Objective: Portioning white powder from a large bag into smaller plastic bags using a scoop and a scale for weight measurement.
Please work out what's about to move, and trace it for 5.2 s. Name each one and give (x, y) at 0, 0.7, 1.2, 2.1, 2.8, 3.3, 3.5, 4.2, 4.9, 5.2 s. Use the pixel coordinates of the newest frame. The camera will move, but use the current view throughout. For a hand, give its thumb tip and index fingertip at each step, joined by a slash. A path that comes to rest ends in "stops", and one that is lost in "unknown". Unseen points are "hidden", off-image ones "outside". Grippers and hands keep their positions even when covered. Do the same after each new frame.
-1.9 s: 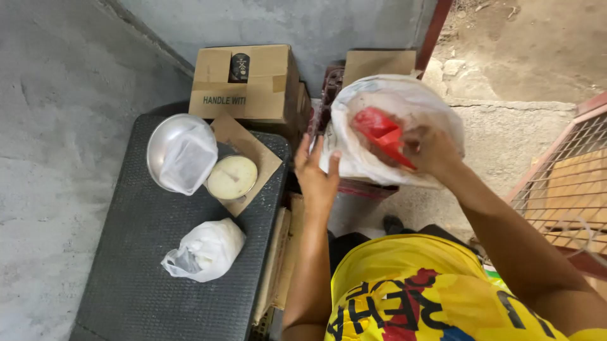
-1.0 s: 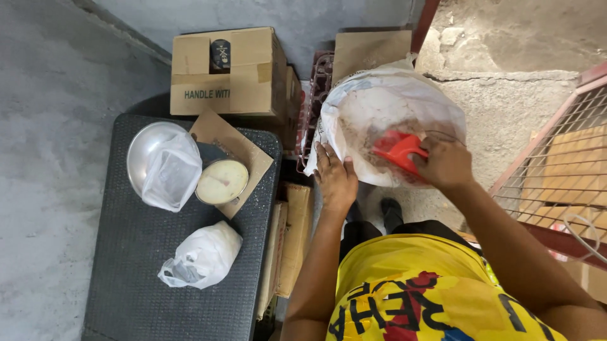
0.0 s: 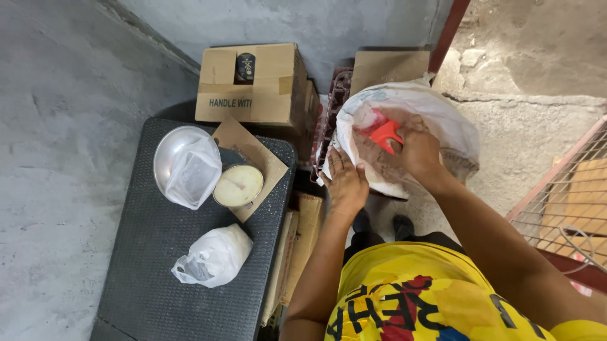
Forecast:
red plastic scoop: (382, 133) (359, 160) (191, 193) (206, 181) (424, 147) (430, 143) (405, 132) (380, 140) (384, 129) (367, 133)
small clear open plastic bag: (193, 173) (193, 173) (184, 171) (176, 177) (193, 178) stops
left hand: (361, 165)/(337, 150) (278, 183)/(254, 171) (184, 201)/(172, 190) (152, 207)/(131, 196) (351, 177)/(330, 160) (366, 179)/(336, 156) (365, 178)/(337, 152) (357, 180)/(332, 151) (362, 181)/(336, 157) (368, 179)/(343, 158)
right hand: (390, 141)/(398, 132) (386, 173)/(394, 157) (205, 195)/(206, 178) (213, 185)/(226, 163) (445, 156)/(457, 148) (445, 143)/(446, 142) (416, 142)/(427, 137) (387, 148)/(397, 139) (393, 137)/(402, 128) (379, 144)/(384, 135)

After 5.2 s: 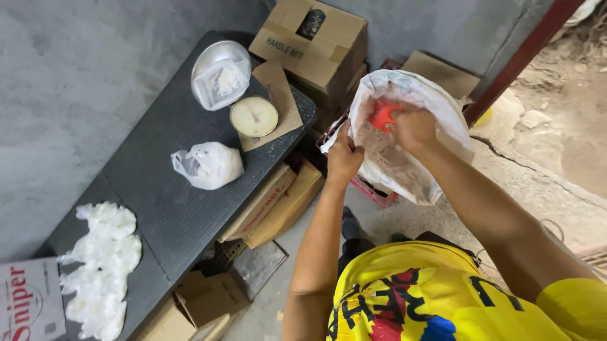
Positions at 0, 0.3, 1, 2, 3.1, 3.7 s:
red plastic scoop: (383, 115) (379, 122) (411, 130) (228, 116) (188, 118) (179, 105)
left hand: (360, 148)/(348, 120) (364, 150)/(352, 122) (352, 140)/(331, 121) (186, 153)/(158, 150) (129, 175)/(97, 185) (132, 169)/(102, 176)
right hand: (389, 129)/(397, 123) (382, 132)/(392, 124) (429, 140)/(439, 131) (244, 114)/(253, 103) (203, 108)/(209, 100) (192, 102)/(192, 98)

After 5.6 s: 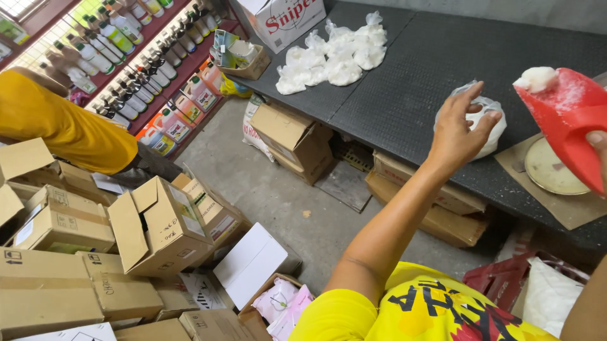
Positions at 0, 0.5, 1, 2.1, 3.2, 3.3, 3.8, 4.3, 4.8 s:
red plastic scoop: hidden hidden (603, 123) outside outside outside outside outside outside
small clear open plastic bag: hidden hidden hidden hidden (600, 171) (600, 171) outside stops
left hand: (498, 114)/(481, 85) (502, 113)/(484, 84) (524, 110)/(510, 79) (563, 119)/(566, 89) (577, 149)/outside (580, 147)/outside outside outside outside

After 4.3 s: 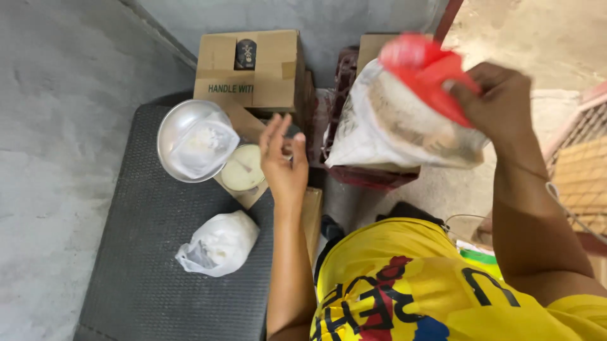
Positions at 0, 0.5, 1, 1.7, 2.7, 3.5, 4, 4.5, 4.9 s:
red plastic scoop: (427, 76) (423, 144) (410, 143) (427, 120) (412, 126) (416, 136) (421, 126) (406, 123) (284, 142)
left hand: (299, 136)/(286, 118) (393, 145)/(385, 159) (396, 141)/(393, 149) (388, 139)/(388, 158) (392, 143)/(390, 160) (396, 145)/(392, 159) (392, 146)/(389, 164) (352, 166)/(347, 165) (242, 188)/(218, 182)
right hand: (451, 89)/(456, 91) (428, 144)/(433, 135) (412, 130)/(414, 125) (433, 125)/(442, 120) (422, 133)/(429, 124) (424, 145)/(433, 139) (438, 134)/(444, 126) (433, 135)/(436, 124) (304, 145)/(312, 130)

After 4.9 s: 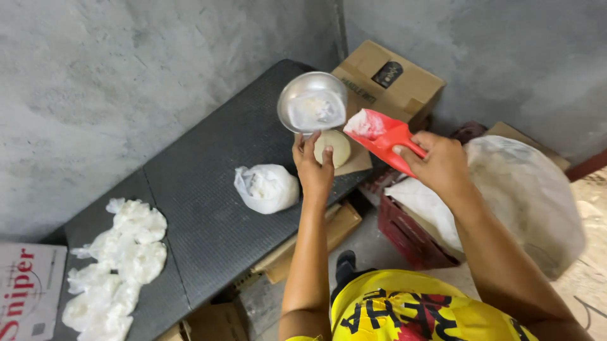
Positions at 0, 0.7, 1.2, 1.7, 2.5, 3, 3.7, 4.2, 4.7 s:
red plastic scoop: (383, 138) (312, 104) (339, 113) (488, 181) (514, 223) (499, 214) (503, 236) (493, 223) (530, 223)
left hand: (328, 149)/(317, 133) (292, 120)/(292, 109) (289, 113)/(282, 93) (393, 151)/(391, 130) (478, 231)/(462, 192) (480, 225)/(472, 185) (485, 224)/(477, 182) (486, 228)/(480, 187) (475, 217)/(462, 177)
right hand: (396, 150)/(410, 145) (322, 110)/(328, 109) (349, 121)/(363, 117) (528, 191)/(519, 195) (517, 233)/(529, 236) (502, 226)/(516, 226) (502, 246)/(519, 252) (494, 233)/(507, 238) (545, 244)/(558, 248)

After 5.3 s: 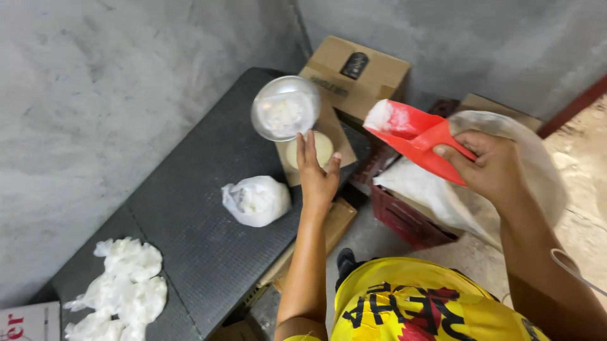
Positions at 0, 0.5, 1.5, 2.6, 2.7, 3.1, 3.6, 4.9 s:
red plastic scoop: (417, 137) (301, 109) (384, 110) (489, 210) (484, 208) (471, 201) (481, 203) (303, 119)
left hand: (339, 155)/(309, 131) (286, 127)/(270, 111) (305, 131)/(280, 101) (449, 200)/(429, 165) (450, 200)/(430, 165) (452, 200)/(430, 166) (451, 198)/(422, 167) (272, 127)/(254, 110)
right hand: (440, 150)/(448, 142) (307, 117)/(318, 109) (400, 125)/(415, 121) (492, 221)/(506, 224) (487, 220)/(502, 223) (469, 212)/(483, 218) (484, 209)/(496, 213) (314, 124)/(329, 119)

